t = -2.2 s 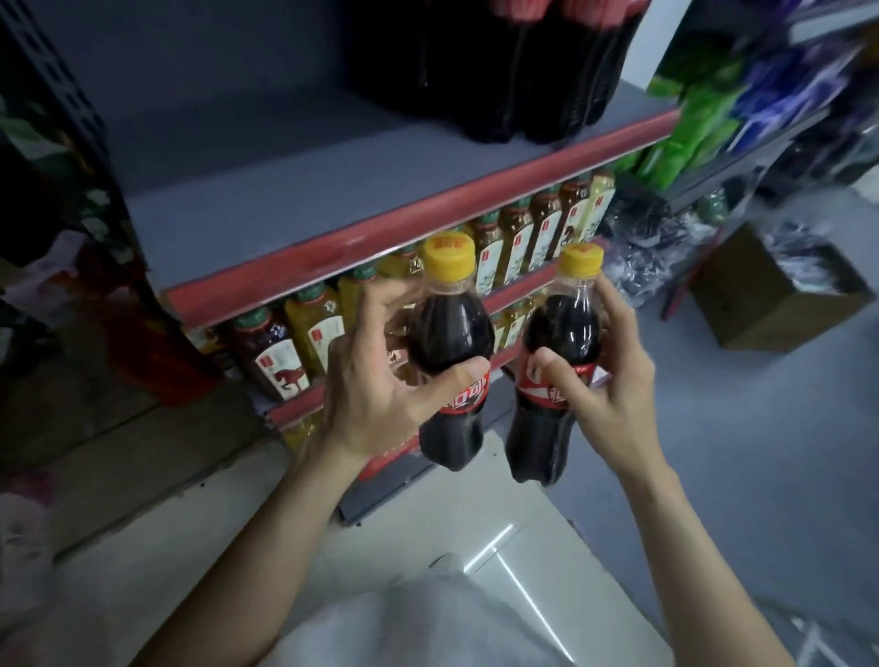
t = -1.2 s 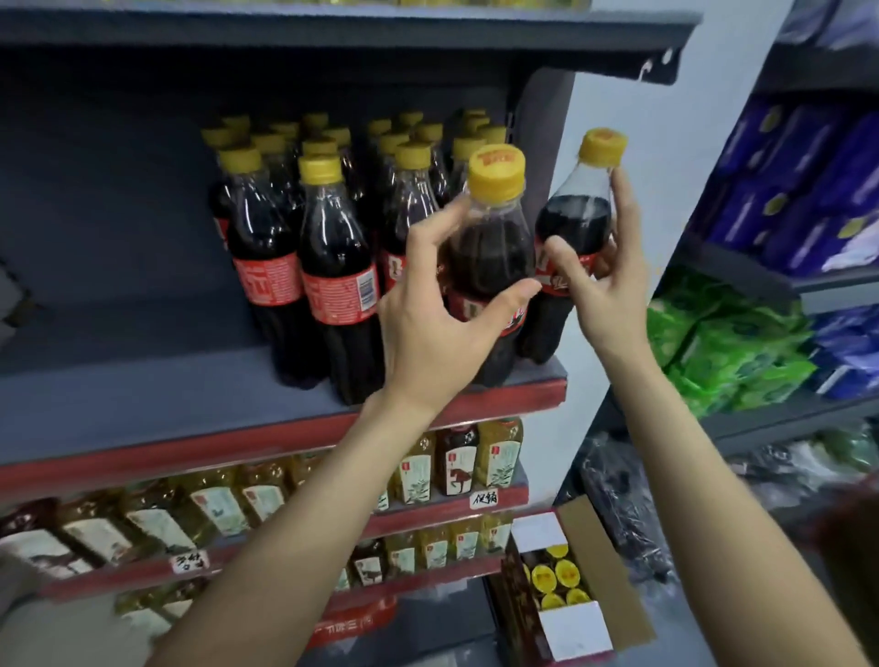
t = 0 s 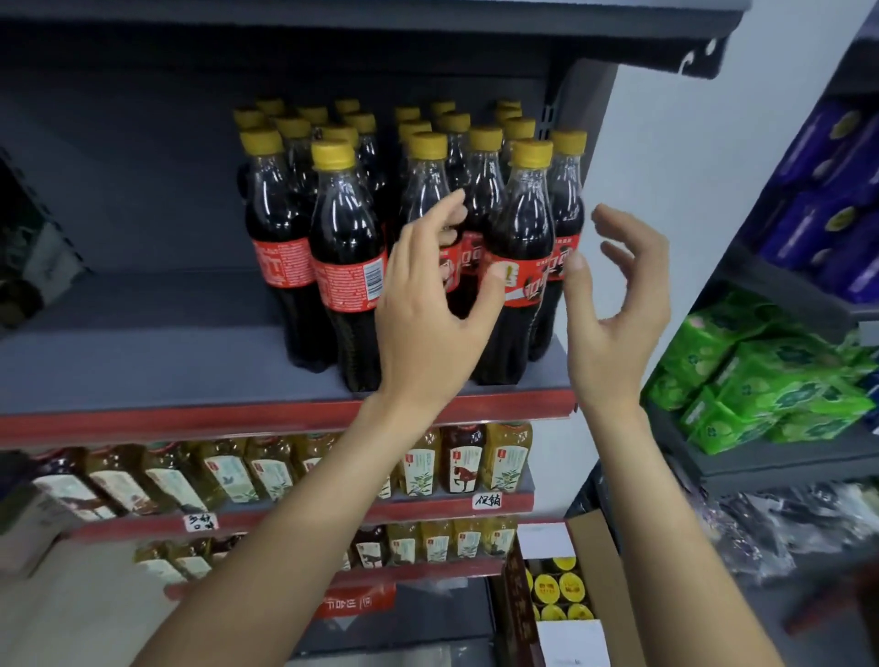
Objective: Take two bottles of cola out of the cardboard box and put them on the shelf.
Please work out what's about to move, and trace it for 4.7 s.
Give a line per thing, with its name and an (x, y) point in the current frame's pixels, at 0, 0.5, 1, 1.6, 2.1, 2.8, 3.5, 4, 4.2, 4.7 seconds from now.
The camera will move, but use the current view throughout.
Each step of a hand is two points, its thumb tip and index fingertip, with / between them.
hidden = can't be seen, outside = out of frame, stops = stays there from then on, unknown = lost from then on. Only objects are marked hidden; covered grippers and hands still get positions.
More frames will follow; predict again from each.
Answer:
left hand: (494, 257)/(455, 191) outside outside outside outside outside outside outside outside outside
right hand: (580, 251)/(600, 216) (62, 514)/(71, 492) outside outside outside outside outside outside outside outside

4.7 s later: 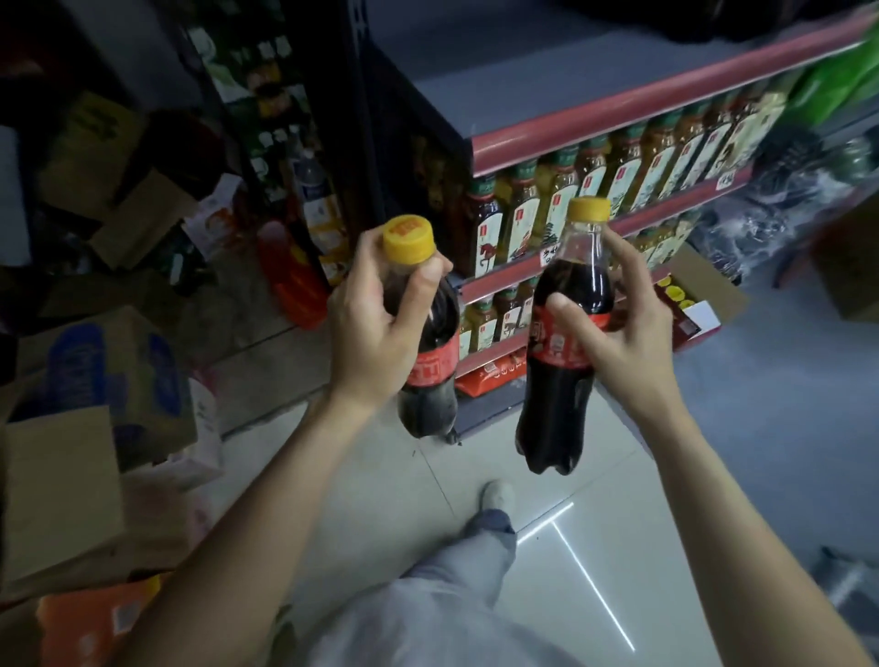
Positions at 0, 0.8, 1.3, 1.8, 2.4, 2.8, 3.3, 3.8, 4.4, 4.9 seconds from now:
cola bottle with yellow cap: (423, 334) outside outside outside outside stops
cola bottle with yellow cap: (566, 340) outside outside outside outside stops
left hand: (433, 250)/(423, 246) outside outside outside outside (472, 178)/(448, 174) (153, 567)/(156, 549) outside outside outside
right hand: (555, 298)/(592, 229) outside outside outside outside (498, 172)/(475, 155) (246, 440)/(225, 433) outside outside outside

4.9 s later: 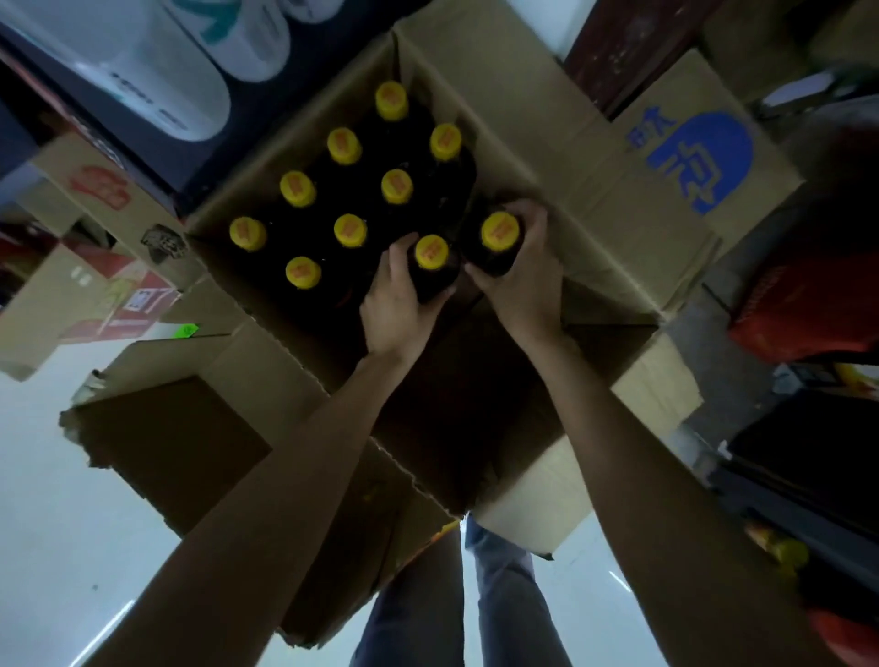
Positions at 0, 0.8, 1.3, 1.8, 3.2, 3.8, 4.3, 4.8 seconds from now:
cola bottle with yellow cap: (433, 271) outside outside hidden hidden hidden hidden hidden
cola bottle with yellow cap: (494, 245) outside outside hidden hidden hidden hidden hidden
left hand: (453, 283)/(411, 235) outside outside unknown
right hand: (466, 266)/(506, 213) outside outside unknown

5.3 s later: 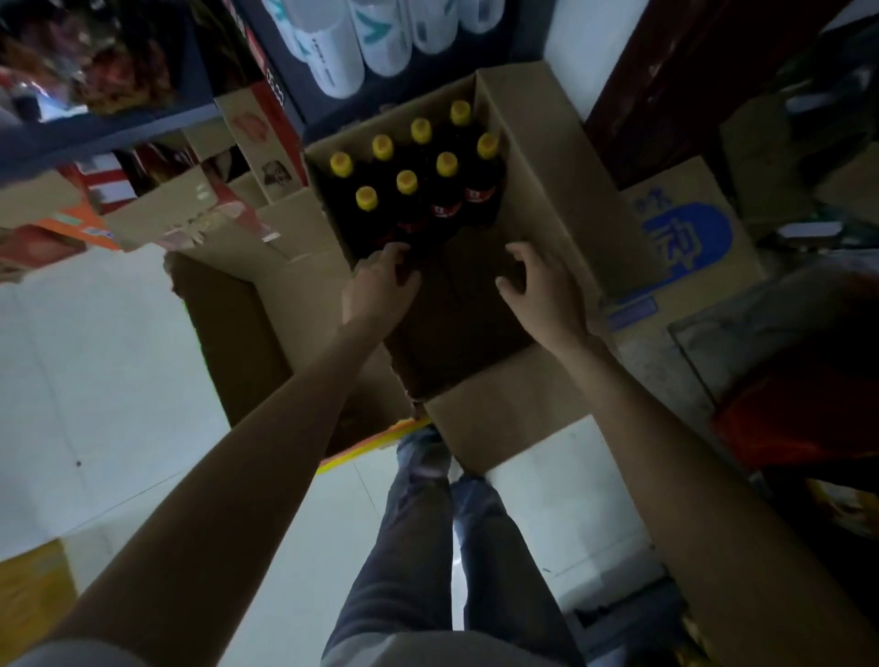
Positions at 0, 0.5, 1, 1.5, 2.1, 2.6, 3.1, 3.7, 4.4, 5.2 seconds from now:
cola bottle with yellow cap: (411, 210) (411, 206) (423, 224) (425, 215) (641, 474) outside hidden hidden hidden hidden
cola bottle with yellow cap: (446, 194) (448, 190) (462, 206) (514, 236) (708, 575) outside hidden hidden hidden hidden
left hand: (415, 271)/(402, 243) (426, 213)/(386, 175) (430, 235)/(405, 190) (441, 223)/(419, 171) (659, 530)/(682, 453) outside unknown
right hand: (500, 274)/(507, 241) (435, 201)/(459, 152) (443, 216)/(463, 180) (483, 244)/(525, 211) (672, 548)/(751, 573) outside unknown

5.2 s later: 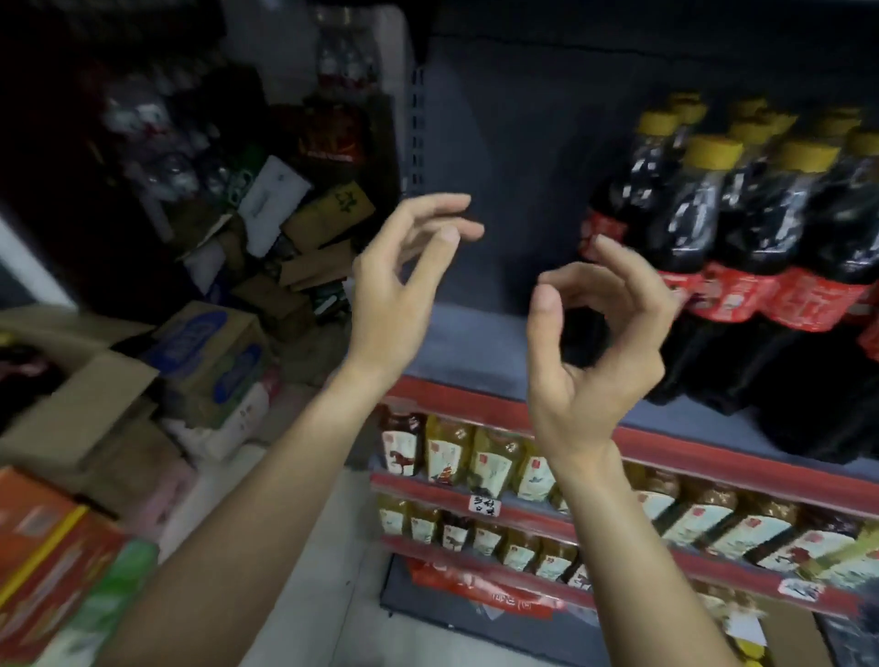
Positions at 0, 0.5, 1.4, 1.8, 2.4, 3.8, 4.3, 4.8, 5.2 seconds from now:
cola bottle with yellow cap: outside outside outside outside outside (103, 384) (199, 443) (363, 276) (476, 239)
cola bottle with yellow cap: (12, 372) (12, 372) (12, 372) (12, 372) outside (123, 407) (232, 510) (484, 365) (524, 258)
left hand: (448, 226)/(463, 205) outside outside outside outside (77, 343)/(91, 337) (169, 392)/(178, 385) (324, 214)/(320, 184) (489, 171)/(480, 164)
right hand: (559, 279)/(601, 244) (88, 455)/(101, 440) outside outside outside (98, 406)/(144, 371) (212, 472)/(291, 445) (449, 332)/(573, 285) (490, 228)/(594, 167)

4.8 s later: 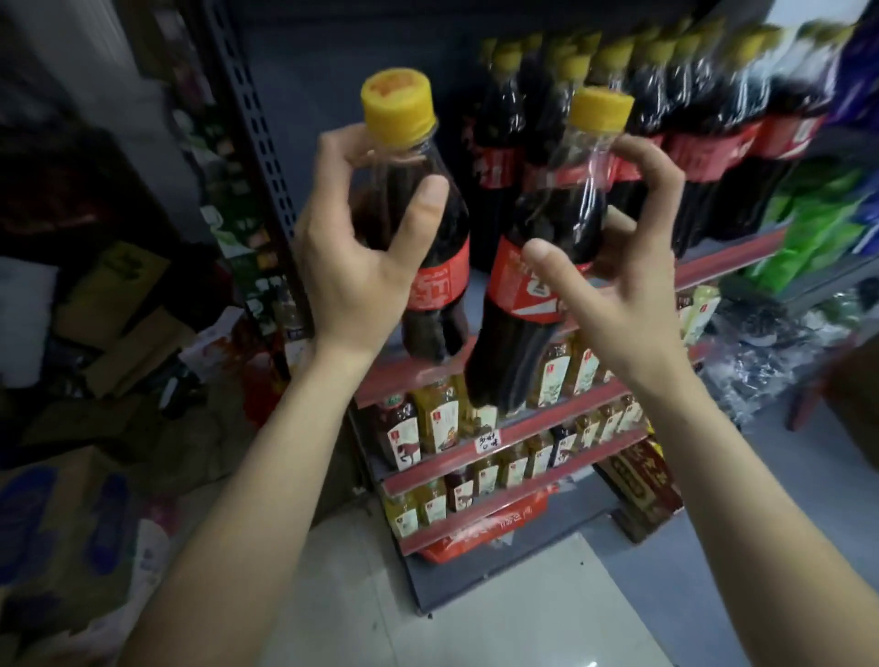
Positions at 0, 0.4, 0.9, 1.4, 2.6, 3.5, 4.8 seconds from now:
cola bottle with yellow cap: (423, 234) (425, 192) (430, 152) (442, 146) hidden hidden hidden
cola bottle with yellow cap: (544, 261) (498, 182) (469, 179) (474, 176) hidden hidden hidden
left hand: (425, 168)/(394, 147) (433, 121)/(405, 123) (444, 88)/(432, 95) (451, 107)/(438, 80) outside outside outside
right hand: (528, 240)/(603, 161) (471, 164)/(535, 85) (448, 168)/(501, 97) (459, 169)/(497, 101) outside outside outside

